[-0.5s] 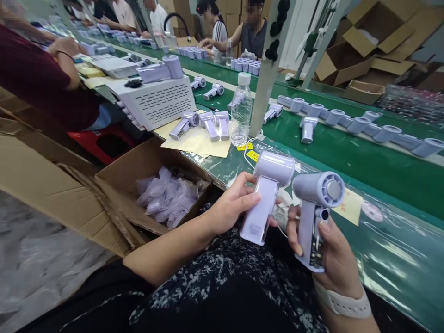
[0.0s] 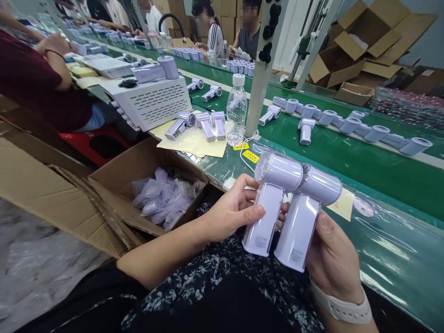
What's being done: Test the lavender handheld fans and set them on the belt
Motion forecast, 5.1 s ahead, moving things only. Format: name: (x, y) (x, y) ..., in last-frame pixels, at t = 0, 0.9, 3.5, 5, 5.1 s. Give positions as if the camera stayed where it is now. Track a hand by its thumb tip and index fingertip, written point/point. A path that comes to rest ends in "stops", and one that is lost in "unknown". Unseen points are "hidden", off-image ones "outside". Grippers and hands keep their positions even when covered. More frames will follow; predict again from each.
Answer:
lavender handheld fan: (271, 197) (267, 204) (228, 194) (253, 219) (257, 226)
lavender handheld fan: (307, 211) (309, 220) outside hidden hidden
white wiping cloth: (277, 206) (277, 206) (277, 206) (278, 182) (282, 188)
left hand: (268, 208)/(259, 193) (265, 217)/(263, 194) (240, 188)/(235, 170) (268, 201)/(259, 180) (273, 210)/(261, 183)
right hand: (317, 209)/(297, 198) (320, 209)/(308, 194) (427, 221)/(439, 204) (286, 182)/(284, 183) (297, 190)/(296, 191)

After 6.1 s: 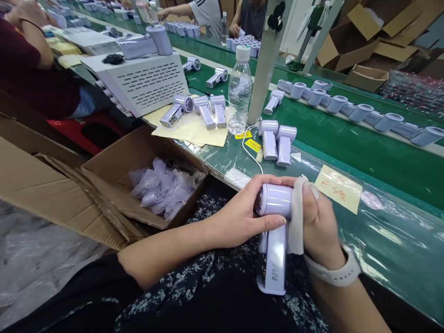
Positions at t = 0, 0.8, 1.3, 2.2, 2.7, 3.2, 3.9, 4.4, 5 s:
lavender handheld fan: (275, 231) (270, 217) (270, 225) (258, 212) hidden hidden outside hidden hidden
lavender handheld fan: (269, 138) (269, 138) (269, 138) (269, 138) (268, 133) (266, 119) (256, 136) (244, 154) (239, 157)
lavender handheld fan: (274, 101) (274, 101) (274, 101) (274, 101) (274, 101) (300, 89) (278, 126) (269, 152) (266, 154)
white wiping cloth: (297, 215) (296, 176) (297, 205) (294, 171) (293, 171) (293, 171) (293, 171) (305, 186) (308, 176)
white charging cable: (257, 163) (257, 163) (257, 163) (257, 163) (257, 163) (257, 163) (285, 224) (285, 237) (305, 226)
left hand: (294, 226)/(284, 188) (285, 192)/(273, 172) (277, 192)/(264, 174) (268, 187)/(259, 164) (277, 154)/(274, 147) (264, 138)/(252, 122) (247, 121)/(266, 141) (227, 134)/(254, 160) (220, 139)/(251, 167)
right hand: (301, 181)/(281, 184) (302, 181)/(301, 181) (304, 196)/(301, 195) (293, 186)/(296, 166) unknown

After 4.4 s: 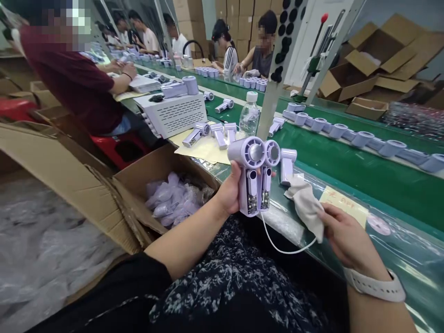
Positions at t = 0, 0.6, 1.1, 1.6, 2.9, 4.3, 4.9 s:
lavender handheld fan: (248, 171) (245, 173) (242, 167) (249, 172) (277, 205) (270, 186) (266, 193)
lavender handheld fan: (268, 170) (264, 171) (256, 164) (261, 163) (326, 189) (322, 203) (312, 211)
white wiping cloth: (306, 203) (306, 193) (291, 174) stops
white charging cable: (286, 252) (302, 238) (260, 252) (249, 254) (283, 232) stops
left hand: (236, 156)/(257, 176) (231, 159)/(254, 182) (223, 154)/(251, 176) (229, 160)/(257, 183) (276, 210)/(281, 188) (283, 209)/(275, 191) (278, 204)/(271, 194)
right hand: (312, 209)/(311, 207) (323, 179)/(327, 164) (277, 216)/(272, 219) (255, 220)/(254, 240) (303, 214)/(299, 200) (306, 223)/(300, 209) (302, 219)/(293, 213)

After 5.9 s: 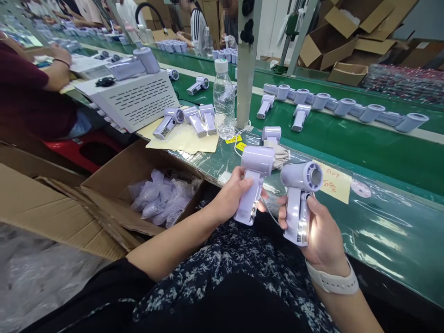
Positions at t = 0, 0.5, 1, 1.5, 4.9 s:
lavender handheld fan: (253, 180) (274, 180) (275, 190) (286, 197) (351, 199)
lavender handheld fan: (299, 197) (306, 194) (324, 211) hidden hidden
left hand: (259, 178)/(252, 177) (275, 194)/(264, 178) (271, 186)/(276, 182) (283, 201)/(285, 185) unknown
right hand: (303, 194)/(289, 193) (318, 193)/(296, 186) (326, 197)/(308, 201) (323, 197)/(316, 181) (329, 207)/(337, 179)

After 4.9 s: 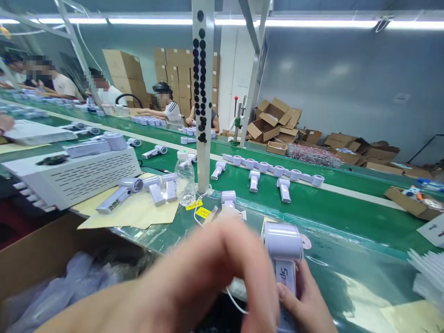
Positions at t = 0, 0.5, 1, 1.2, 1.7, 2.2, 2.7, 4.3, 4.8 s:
lavender handheld fan: (284, 264) (353, 259) (353, 254) stops
lavender handheld fan: hidden (365, 261) (331, 221) (331, 221) hidden hidden hidden hidden hidden
lavender handheld fan: (255, 179) (255, 179) (255, 179) (253, 178) (222, 237) (172, 269) (152, 274) hidden (202, 265)
lavender handheld fan: (284, 189) (284, 189) (281, 183) (264, 179) (237, 232) (207, 241) (197, 242) (236, 258) (240, 269)
white charging cable: (237, 305) (237, 305) (237, 305) (237, 305) (237, 305) outside outside (265, 265) (265, 265)
right hand: (275, 275)/(283, 238) (333, 251)/(339, 239) (268, 187)/(271, 185) (254, 186)/(258, 185) (239, 264)/(241, 261) (223, 300)/(224, 312) (214, 301)/(209, 330) (237, 289)/(231, 264) (248, 285)/(243, 265)

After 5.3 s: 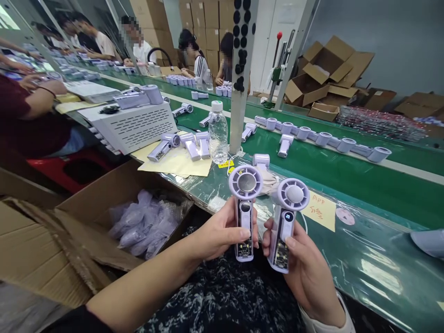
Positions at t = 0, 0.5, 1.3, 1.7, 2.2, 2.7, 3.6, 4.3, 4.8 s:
lavender handheld fan: (245, 207) (239, 202) (244, 208) (242, 209) (218, 218) (216, 237) (217, 217) (256, 228) (249, 221)
lavender handheld fan: (287, 220) (286, 225) (287, 226) (281, 224) (236, 218) (233, 242) (239, 214) (294, 240) (293, 242)
white wiping cloth: (268, 182) (268, 182) (268, 182) (268, 182) (268, 182) (230, 209) (253, 174) hidden hidden
left hand: (255, 233)/(252, 212) (250, 220)/(247, 208) (255, 223)/(250, 211) (247, 207)/(245, 208) (204, 204)/(226, 226) (206, 214)/(225, 253) (209, 215)/(231, 227) (254, 234)/(267, 216) (248, 214)/(258, 219)
right hand: (285, 232)/(272, 224) (282, 235)/(270, 225) (283, 232)/(273, 226) (279, 226)/(271, 225) (256, 201)/(254, 204) (240, 202)/(235, 207) (256, 202)/(255, 189) (299, 240)/(289, 224) (305, 232)/(284, 233)

